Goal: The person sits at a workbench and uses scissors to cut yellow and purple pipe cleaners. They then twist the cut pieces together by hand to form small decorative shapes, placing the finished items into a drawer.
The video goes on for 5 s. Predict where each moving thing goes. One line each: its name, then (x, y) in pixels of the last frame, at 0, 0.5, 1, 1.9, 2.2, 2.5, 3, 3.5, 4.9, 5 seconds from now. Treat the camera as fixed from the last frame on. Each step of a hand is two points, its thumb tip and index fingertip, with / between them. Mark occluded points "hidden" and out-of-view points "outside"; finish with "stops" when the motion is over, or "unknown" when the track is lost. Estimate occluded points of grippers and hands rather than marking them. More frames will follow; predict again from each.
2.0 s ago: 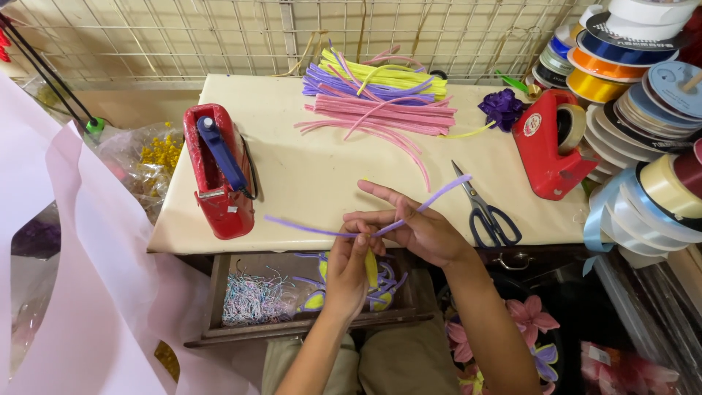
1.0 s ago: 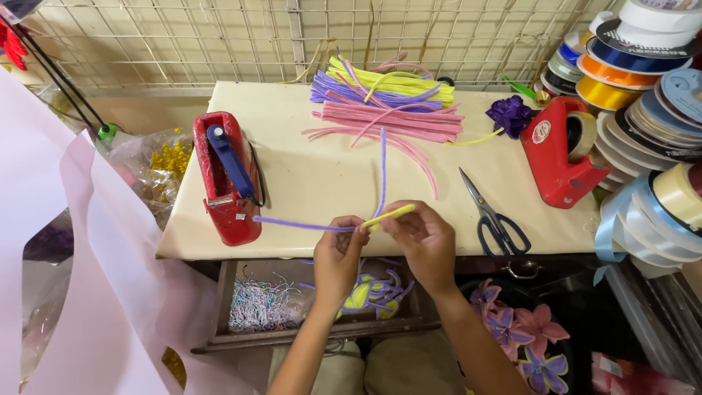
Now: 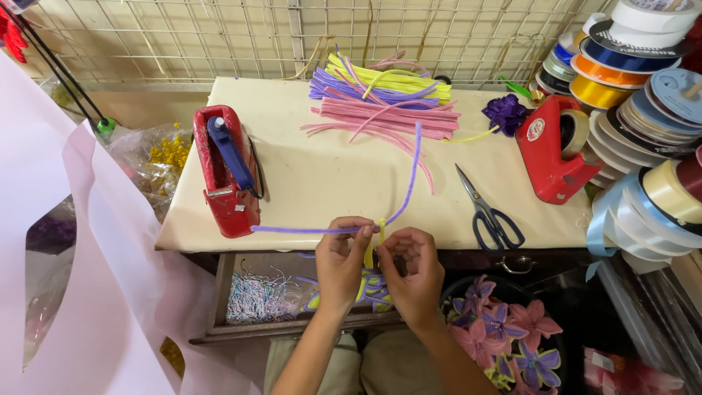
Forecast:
long purple pipe cleaner with yellow strands: (375, 228) (374, 230) (386, 241) (379, 245) (382, 238) (391, 232) (400, 227) (396, 244) (394, 232) (394, 232)
short yellow pipe cleaner piece: (382, 234) (381, 250) (383, 274) (384, 279) (401, 270) (406, 267) (406, 241) hidden hidden hidden
left hand: (368, 226)/(370, 224) (366, 228)/(372, 227) (386, 244)/(394, 236) (382, 261)/(389, 266) (396, 257)/(391, 270) (406, 258)/(408, 262) (404, 257)/(398, 270) (395, 280)/(407, 305) (395, 240)/(401, 260) (397, 240)/(398, 262)
right hand: (381, 248)/(393, 237) (402, 231)/(380, 226) (378, 250)/(351, 204) (361, 250)/(358, 240) (369, 228)/(367, 229) (386, 209)/(377, 195) (396, 198)/(385, 206) (385, 209)/(381, 220) (393, 205)/(381, 215) (390, 205)/(378, 214)

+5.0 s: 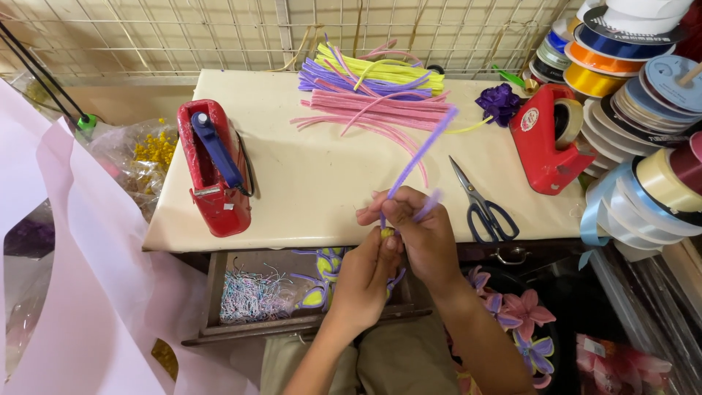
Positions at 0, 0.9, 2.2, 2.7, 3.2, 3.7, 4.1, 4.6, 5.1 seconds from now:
long purple pipe cleaner with yellow strands: (387, 230) (385, 255) (382, 258) (387, 274) (377, 250) (376, 254) (374, 256) (370, 259) (393, 284)
left hand: (391, 238)/(393, 260) (387, 259)/(387, 287) (384, 266)/(388, 284) (391, 278)/(400, 286) (373, 252)/(383, 274) (377, 262)/(378, 282) (376, 265)/(379, 285) (371, 258)/(379, 290) (393, 286)/(400, 315)
right hand: (383, 202)/(370, 212) (385, 194)/(362, 184) (396, 183)/(374, 199) (395, 184)/(383, 209) (365, 233)/(362, 235) (365, 229)/(363, 232) (359, 228)/(359, 229) (373, 222)/(358, 209) (390, 188)/(376, 212)

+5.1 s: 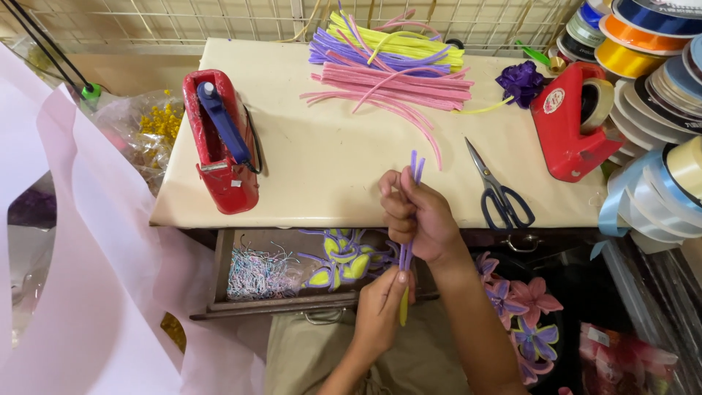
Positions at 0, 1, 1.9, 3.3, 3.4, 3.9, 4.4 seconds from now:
long purple pipe cleaner with yellow strands: (404, 270) (390, 256) (430, 237) (419, 235) (431, 249) (397, 234) (427, 271)
left hand: (403, 272)/(409, 301) (391, 253)/(400, 286) (413, 237)/(407, 237) (408, 244)/(403, 246) (424, 256)/(428, 223) (396, 237)/(406, 258) (435, 279)/(437, 305)
right hand: (406, 170)/(389, 195) (397, 249)/(394, 248) (426, 240)/(427, 234) (431, 245)/(439, 251) (432, 249)/(430, 256) (506, 255)/(481, 248) (437, 285)/(432, 255)

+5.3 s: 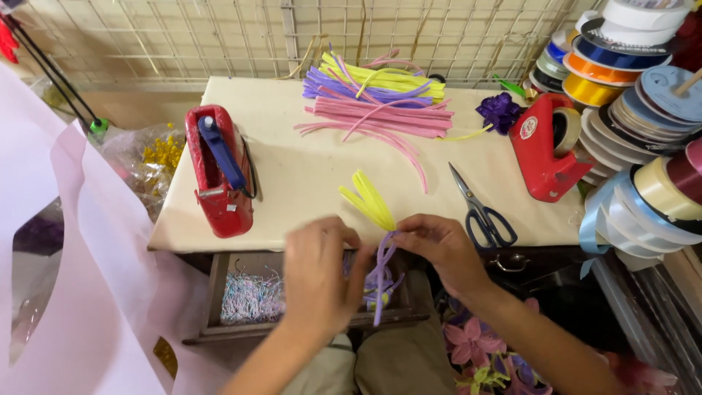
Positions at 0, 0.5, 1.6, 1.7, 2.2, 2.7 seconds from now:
long purple pipe cleaner with yellow strands: (391, 234) (380, 237) (376, 252) (374, 251) (366, 245) (369, 255)
left hand: (366, 246)/(352, 244) (371, 237)/(380, 235) (376, 253)/(373, 257) (374, 252)/(372, 258) (368, 247)/(366, 252) (367, 258)/(362, 261)
right hand: (397, 240)/(397, 230) (393, 239)/(388, 233) (406, 203)/(400, 189) (401, 220)/(404, 204) (409, 230)/(417, 225) (411, 234)/(416, 225)

